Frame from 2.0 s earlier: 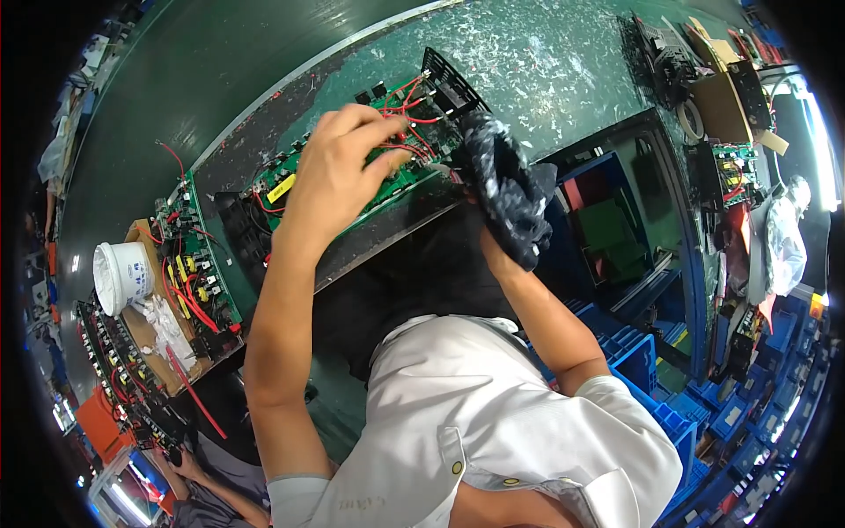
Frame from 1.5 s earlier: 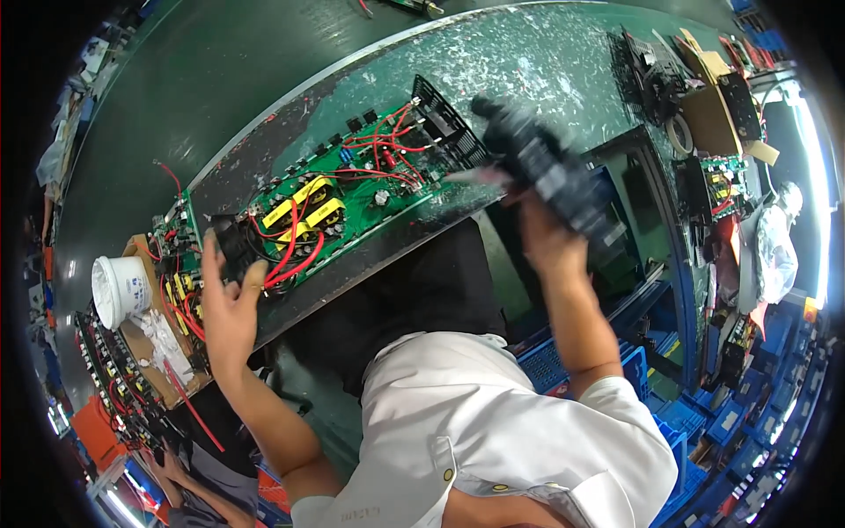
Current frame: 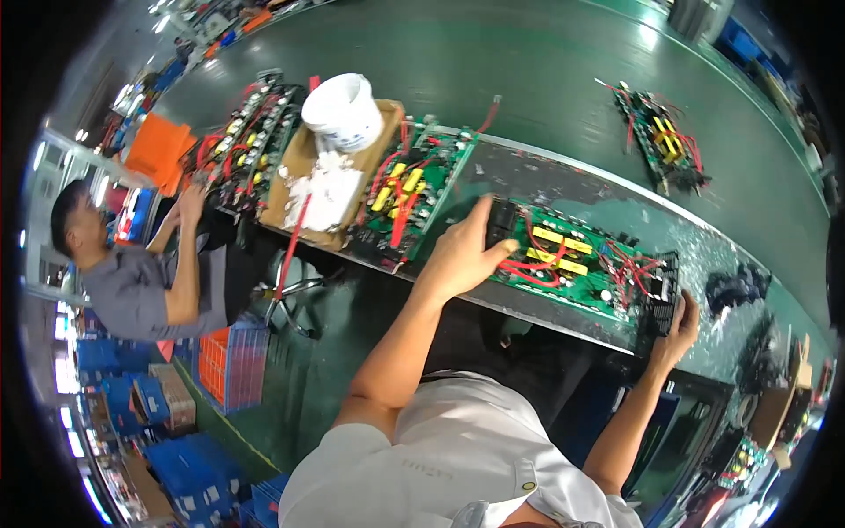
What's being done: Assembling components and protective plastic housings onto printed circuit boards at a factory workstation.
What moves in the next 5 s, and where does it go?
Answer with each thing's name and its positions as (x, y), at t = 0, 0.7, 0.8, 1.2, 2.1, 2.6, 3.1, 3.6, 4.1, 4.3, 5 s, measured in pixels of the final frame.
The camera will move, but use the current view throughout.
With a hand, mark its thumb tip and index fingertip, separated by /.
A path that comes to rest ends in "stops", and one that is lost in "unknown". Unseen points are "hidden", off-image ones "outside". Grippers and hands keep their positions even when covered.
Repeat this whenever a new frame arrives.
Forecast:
green circuit board with black end panels: (581, 264) (579, 259) (581, 258) (549, 250) (463, 200) (470, 198) (473, 196) (478, 195) (493, 191) (488, 184) (477, 158)
green circuit board with loose red wires: (663, 139) (663, 139) (663, 139) (663, 139) (590, 87) (578, 72) (614, 154) (642, 274) (638, 275) (632, 273) (639, 305)
left hand: (515, 245)/(488, 198) (522, 241)/(499, 194) (525, 238)/(505, 200) (475, 219)/(466, 186) (369, 229)/(369, 192) (376, 232)/(374, 191) (370, 223)/(373, 183) (383, 221)/(380, 175) (395, 217)/(394, 174) (384, 213)/(387, 172) (355, 208)/(358, 177)
right hand: (683, 302)/(684, 293) (685, 294)/(684, 286) (687, 298)/(687, 290) (660, 279)/(662, 272) (638, 117)/(645, 127) (632, 106)/(630, 115) (679, 264)/(673, 256) (654, 305)/(652, 310) (653, 300)/(648, 304) (659, 302)/(652, 305) (653, 312)/(651, 309)

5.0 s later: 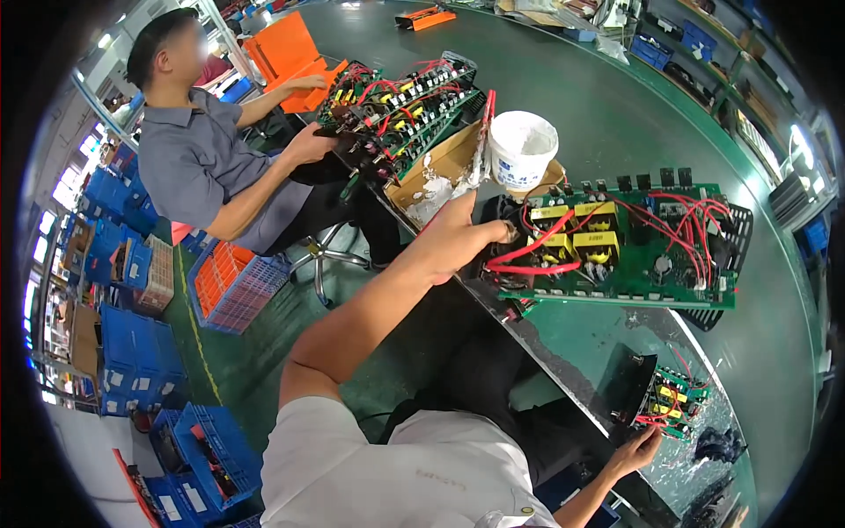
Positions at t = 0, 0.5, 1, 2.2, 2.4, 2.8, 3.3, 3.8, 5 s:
green circuit board with black end panels: (618, 246) (521, 50) (377, 50) (398, 109) (396, 110) (403, 99) stops
left hand: (505, 232)/(515, 209) (419, 66)/(420, 78) (344, 69)/(342, 76) (348, 136)/(342, 146) (350, 137)/(343, 149) (318, 167)/(312, 161) (474, 242)/(473, 223) (532, 442)/(540, 439) (716, 146)/(734, 160)
right hand: (655, 428)/(653, 427) (656, 427)/(653, 427) (659, 431)/(666, 428) (661, 431)/(668, 429) (659, 435)/(667, 436) (656, 436)/(660, 434) (650, 431)/(646, 432) (644, 431)/(642, 428) (597, 383)/(625, 336)

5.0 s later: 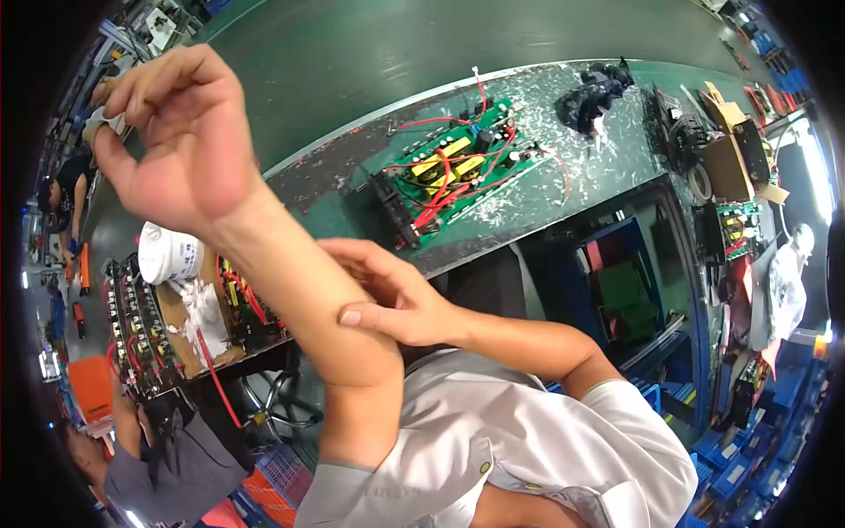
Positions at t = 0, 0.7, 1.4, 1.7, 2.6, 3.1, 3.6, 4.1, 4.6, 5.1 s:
green circuit board with loose red wires: (456, 169) (456, 169) (417, 182) (427, 176) stops
black vented plastic end panel: hidden hidden hidden hidden hidden hidden (496, 195) (494, 215) (532, 173) (558, 137)
left hand: (89, 140)/(95, 116) (369, 172)/(317, 127) (348, 190)/(310, 152) (410, 219)/(398, 163) (334, 132)/(337, 115) (369, 121)/(369, 105) (492, 176)/(460, 127) (499, 234)/(453, 153) (488, 239)/(447, 179) (499, 149)/(487, 119)
right hand: (344, 324)/(321, 246) (410, 400)/(395, 396) (513, 189)/(514, 164) (526, 181)/(524, 171) (670, 168)/(684, 156) (704, 150)/(709, 156) (547, 237)/(550, 219) (528, 212)/(518, 199) (544, 200)/(521, 177) (588, 147)/(544, 125)

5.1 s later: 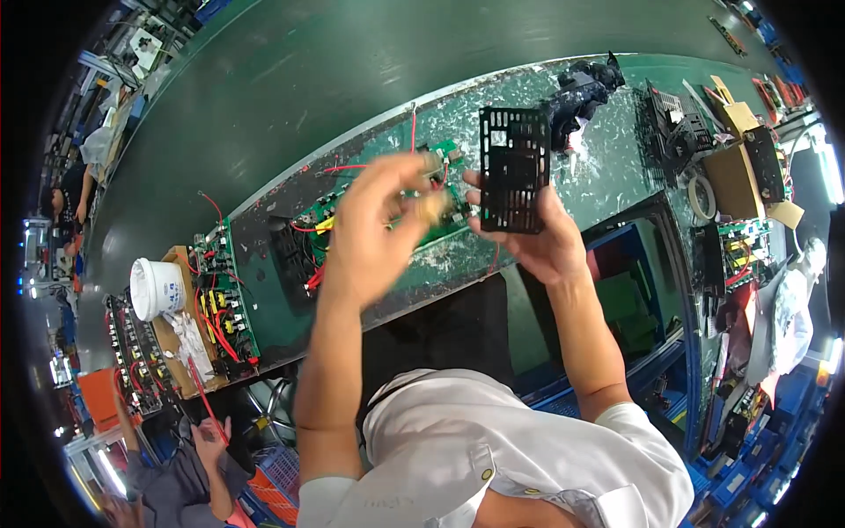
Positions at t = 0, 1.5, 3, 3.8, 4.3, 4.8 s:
black vented plastic end panel: (514, 170) (463, 135) (473, 130) stops
left hand: (435, 196)/(424, 157) (312, 185)/(314, 172) (432, 161)/(425, 142) (453, 391)/(462, 363) (376, 228)/(382, 214) (247, 176)/(203, 155)
right hand: (548, 185)/(500, 154) (455, 147)/(463, 111) (461, 141)/(475, 114) (464, 144)/(482, 120) (476, 241)/(485, 223) (496, 205)/(493, 198)

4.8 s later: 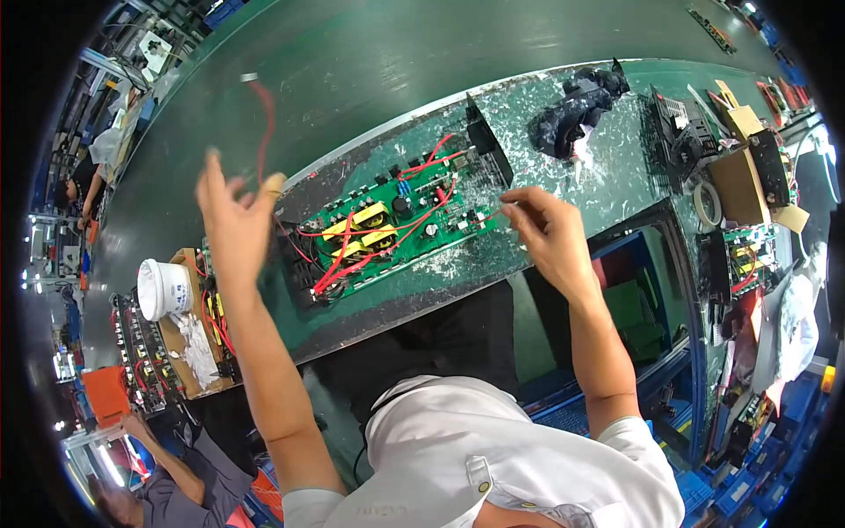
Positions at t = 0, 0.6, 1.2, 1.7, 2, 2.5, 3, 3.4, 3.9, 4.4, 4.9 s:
black vented plastic end panel: (487, 143) (487, 143) (487, 143) (487, 143) (487, 143) (487, 143) (487, 143) (487, 143) (482, 155) (478, 170) (474, 176)
left hand: (262, 174)/(220, 151) (322, 183)/(317, 176) (254, 197)/(245, 179) (384, 249)/(383, 211) (448, 210)/(454, 195) (497, 248)/(507, 209) (490, 232)/(503, 206) (478, 219)/(487, 203) (433, 160)/(432, 156) (451, 165)/(445, 159) (444, 169)/(443, 161)
right hand: (507, 211)/(504, 204) (542, 215)/(540, 210) (537, 212)/(532, 200) (428, 228)/(426, 224) (468, 236)/(468, 219) (505, 234)/(504, 229) (492, 253)/(502, 246) (497, 207)/(494, 217) (484, 162)/(472, 128) (485, 192)/(476, 150) (479, 201)/(471, 155)

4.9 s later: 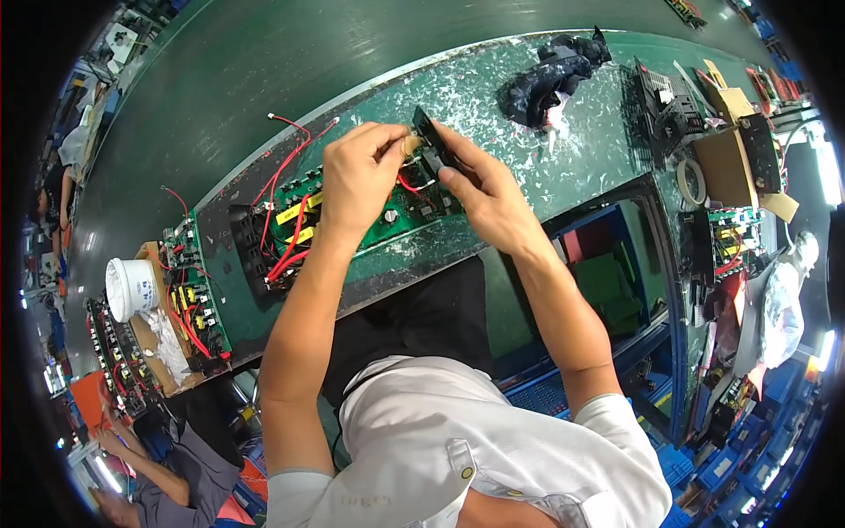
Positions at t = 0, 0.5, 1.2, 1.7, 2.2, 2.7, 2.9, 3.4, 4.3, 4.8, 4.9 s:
black vented plastic end panel: (436, 148) (432, 135) (433, 138) (439, 144) (437, 148) (449, 150) (457, 149) (460, 158) stops
left hand: (404, 141)/(403, 133) (415, 173)/(408, 101) (405, 159)/(404, 143) (400, 144)/(403, 132) (404, 145)/(406, 132) (425, 143)/(423, 130) (329, 148)/(302, 102) (321, 197)/(332, 175) (328, 248)/(329, 226) (386, 265)/(382, 249) (388, 267)/(385, 254)
right hand: (442, 174)/(434, 125) (422, 167)/(437, 154) (439, 162)/(437, 130) (438, 164)/(434, 116) (437, 165)/(433, 119) (450, 166)/(446, 116) (459, 154)/(455, 110) (391, 202)/(390, 189) (400, 234)/(397, 224) (399, 254)/(395, 248) (404, 259)/(403, 258)

